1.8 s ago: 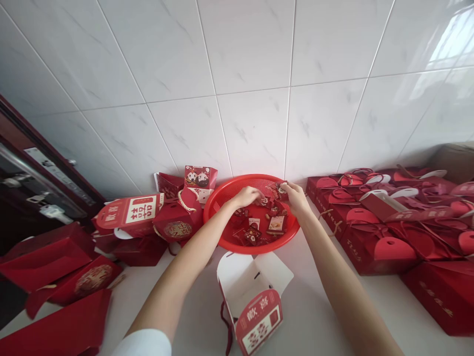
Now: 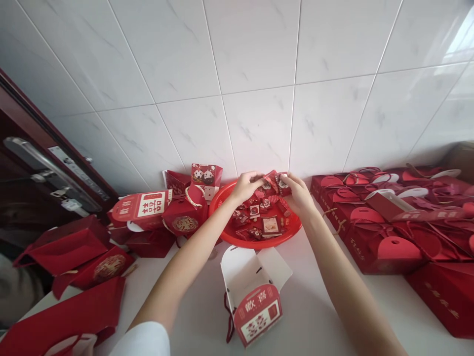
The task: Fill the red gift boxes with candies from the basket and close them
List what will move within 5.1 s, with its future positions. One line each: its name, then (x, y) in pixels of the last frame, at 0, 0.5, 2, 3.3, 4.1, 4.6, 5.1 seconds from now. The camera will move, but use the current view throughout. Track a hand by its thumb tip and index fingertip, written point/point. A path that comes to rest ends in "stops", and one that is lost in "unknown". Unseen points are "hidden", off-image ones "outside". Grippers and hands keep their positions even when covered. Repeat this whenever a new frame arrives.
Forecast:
bunch of red-wrapped candies: (276, 184) (285, 182) (303, 178) (308, 176) stops
left hand: (270, 179)/(270, 179) (257, 235)/(257, 236) (265, 230)/(266, 212) (261, 210)/(259, 216) (269, 225)/(272, 225) (254, 210)/(261, 210) unknown
right hand: (280, 174)/(281, 178) (289, 172)/(285, 174) (311, 168)/(305, 170) (317, 168)/(310, 172) stops

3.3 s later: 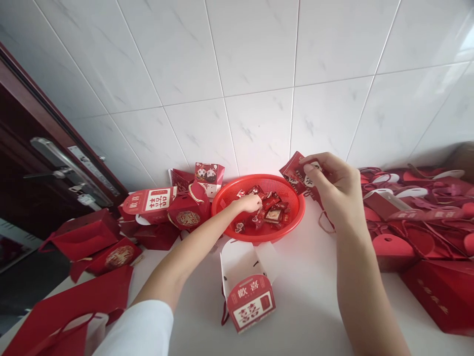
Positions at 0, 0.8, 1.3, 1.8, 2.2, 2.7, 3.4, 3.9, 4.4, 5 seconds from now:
red double-happiness gift box with cord handles: (247, 287) (247, 287) (247, 287) (247, 287) (247, 287) (247, 287) (247, 287) (251, 293) (249, 304) (247, 288)
bunch of red-wrapped candies: (299, 174) (301, 173) (301, 174) (300, 174) (299, 173) (299, 178) (279, 223) (254, 244) (245, 289) (245, 289)
small orange-red candy packet: hidden hidden hidden hidden hidden (268, 208) (243, 258) hidden hidden hidden
left hand: (260, 207)/(258, 213) (267, 222)/(270, 222) (253, 208)/(260, 207) unknown
right hand: (307, 166)/(300, 170) (309, 166)/(303, 166) (309, 166)/(302, 168) (309, 166)/(302, 168) (309, 168)/(301, 169) (306, 170)/(300, 172) (273, 211)/(271, 214) (247, 239)/(247, 246) (244, 274)/(243, 288) (253, 254)/(240, 250)

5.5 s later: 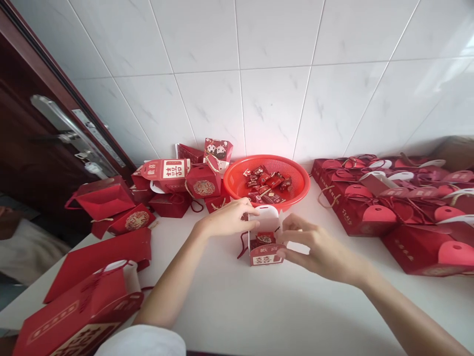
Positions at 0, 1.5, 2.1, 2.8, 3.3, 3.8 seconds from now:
red double-happiness gift box with cord handles: (266, 240) (280, 248) (281, 248) (280, 243) (281, 243) (282, 240)
left hand: (260, 225)/(261, 217) (286, 226)/(292, 223) (287, 223)/(285, 233) (283, 233)/(283, 219) (283, 232)/(282, 218) (288, 232)/(286, 218)
right hand: (277, 251)/(275, 251) (295, 248)/(293, 254) (291, 241)/(293, 234) (300, 226)/(297, 236) (303, 228)/(306, 237) (328, 226)/(327, 231)

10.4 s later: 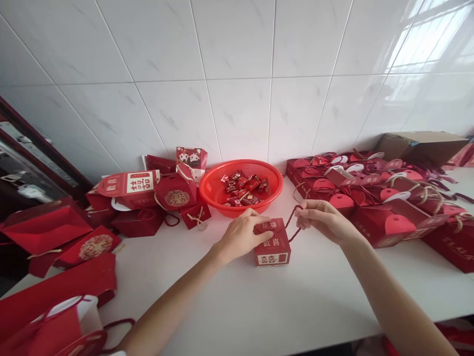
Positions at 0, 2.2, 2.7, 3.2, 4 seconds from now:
red double-happiness gift box with white lining: (56, 329) (56, 329) (56, 329) (150, 279) (208, 248)
left hand: (273, 232)/(272, 217) (260, 240)/(264, 235) (99, 221)/(96, 212) unknown

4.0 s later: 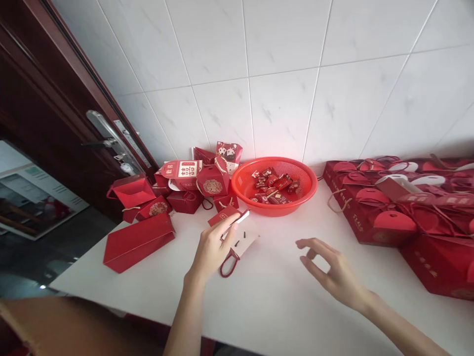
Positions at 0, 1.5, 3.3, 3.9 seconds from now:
red double-happiness gift box with white lining: (231, 234) (276, 237) stops
right hand: (303, 255)/(296, 248) (299, 254)/(286, 208) (284, 185)/(282, 185) (283, 185)/(280, 186)

